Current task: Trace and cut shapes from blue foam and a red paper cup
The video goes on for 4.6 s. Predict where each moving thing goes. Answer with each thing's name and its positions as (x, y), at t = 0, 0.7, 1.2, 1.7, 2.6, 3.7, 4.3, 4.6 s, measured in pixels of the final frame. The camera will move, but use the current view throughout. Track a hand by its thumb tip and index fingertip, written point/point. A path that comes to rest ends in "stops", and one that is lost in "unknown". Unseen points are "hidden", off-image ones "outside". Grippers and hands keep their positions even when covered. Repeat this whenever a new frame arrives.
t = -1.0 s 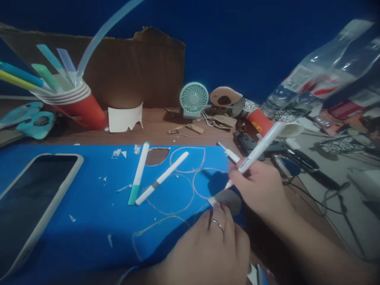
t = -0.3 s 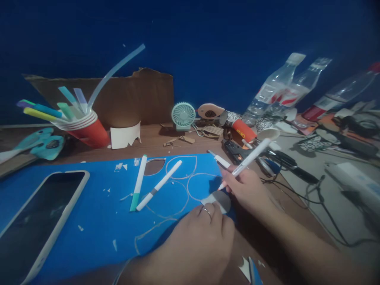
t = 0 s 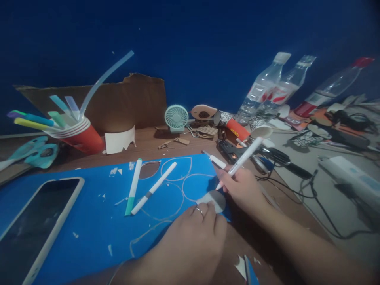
white acrylic marker with peach band: (240, 163) (311, 177) (230, 267) (220, 259) (225, 261) (247, 260) (249, 259) (266, 253)
left hand: (217, 236)/(219, 222) (193, 217)/(216, 191) (191, 206)/(216, 177) (193, 208)/(218, 179) (193, 206)/(217, 180) (188, 210)/(219, 183) (192, 210)/(219, 183) (194, 209)/(219, 183)
right hand: (219, 170)/(222, 184) (249, 171)/(246, 182) (212, 233)/(207, 231) (208, 226)/(203, 224) (211, 226)/(210, 232) (222, 224)/(227, 239) (222, 224)/(226, 236) (231, 220)/(235, 232)

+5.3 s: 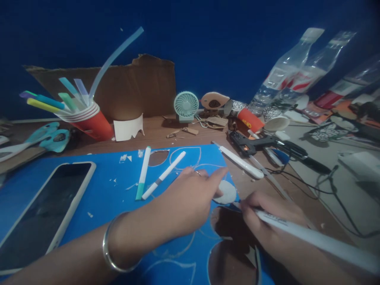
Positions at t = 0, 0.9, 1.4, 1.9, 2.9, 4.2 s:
white acrylic marker with peach band: (294, 230) (297, 188) (296, 184) (292, 185) (305, 196) (198, 163)
white teardrop template: (226, 192) (226, 191) (228, 191) (228, 191) (222, 192) (213, 198)
left hand: (201, 197)/(231, 173) (199, 194)/(230, 172) (201, 191)/(233, 172) (200, 191)/(232, 172) (233, 244)/(229, 225) (234, 245)/(233, 228)
right hand: (245, 204)/(247, 216) (250, 186)/(256, 200) (250, 177)/(254, 190) (250, 183)/(257, 195) (239, 178)/(237, 176) (193, 190)/(202, 190)

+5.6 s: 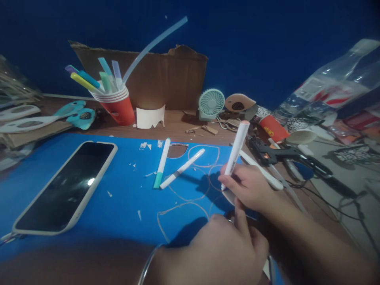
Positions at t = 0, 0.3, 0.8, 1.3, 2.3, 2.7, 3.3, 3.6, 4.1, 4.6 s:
white acrylic marker with peach band: (235, 154) (233, 154) (233, 150) (371, 114) (354, 167) (344, 165) (248, 195) (215, 201) (280, 205) (277, 204)
white teardrop template: (230, 196) (230, 197) (230, 197) (244, 196) (223, 160) (225, 166) (222, 169) stops
left hand: (247, 246)/(247, 229) (251, 244)/(248, 230) (251, 244)/(248, 229) (233, 206)/(239, 195) (227, 168)/(222, 152) (223, 155)/(224, 150) (226, 183)/(223, 190) (216, 208)/(207, 207) (206, 190)/(198, 209) (210, 197)/(207, 199)
right hand: (219, 176)/(221, 179) (219, 173)/(224, 179) (223, 169)/(231, 180) (300, 140)/(293, 159) (337, 162)/(320, 177) (313, 160)/(297, 169) (260, 187)/(242, 181) (224, 203)/(228, 205) (266, 199)/(265, 204) (292, 192)/(272, 204)

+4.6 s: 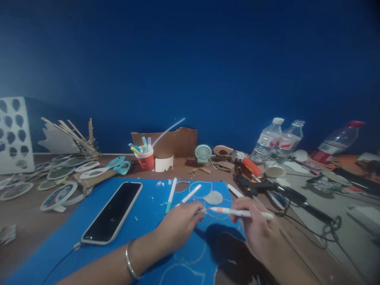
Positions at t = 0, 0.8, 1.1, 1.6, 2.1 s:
white acrylic marker with peach band: (240, 213) (232, 225) (200, 199) (187, 187) (189, 185)
white marker with gray band: (188, 197) (188, 197) (188, 197) (183, 184) (177, 188)
left hand: (203, 213)/(204, 218) (210, 223)/(207, 238) (196, 206)/(194, 208) (185, 198)/(182, 192) (191, 204)/(191, 199)
right hand: (247, 205)/(237, 213) (230, 218)/(223, 224) (242, 196)/(237, 190) (242, 200)/(232, 190) (238, 191)/(237, 187)

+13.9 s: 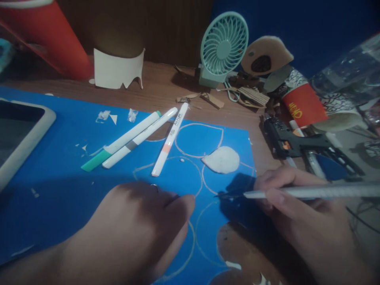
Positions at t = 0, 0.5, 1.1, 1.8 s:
white craft knife: (309, 192) (310, 192) (321, 191) (328, 186)
left hand: (174, 216)/(184, 214) (174, 215)/(185, 213) (179, 211)/(189, 209) (182, 210)/(186, 202)
right hand: (264, 190)/(265, 194) (261, 190)/(265, 194) (257, 188)/(268, 197) (249, 188)/(259, 196)

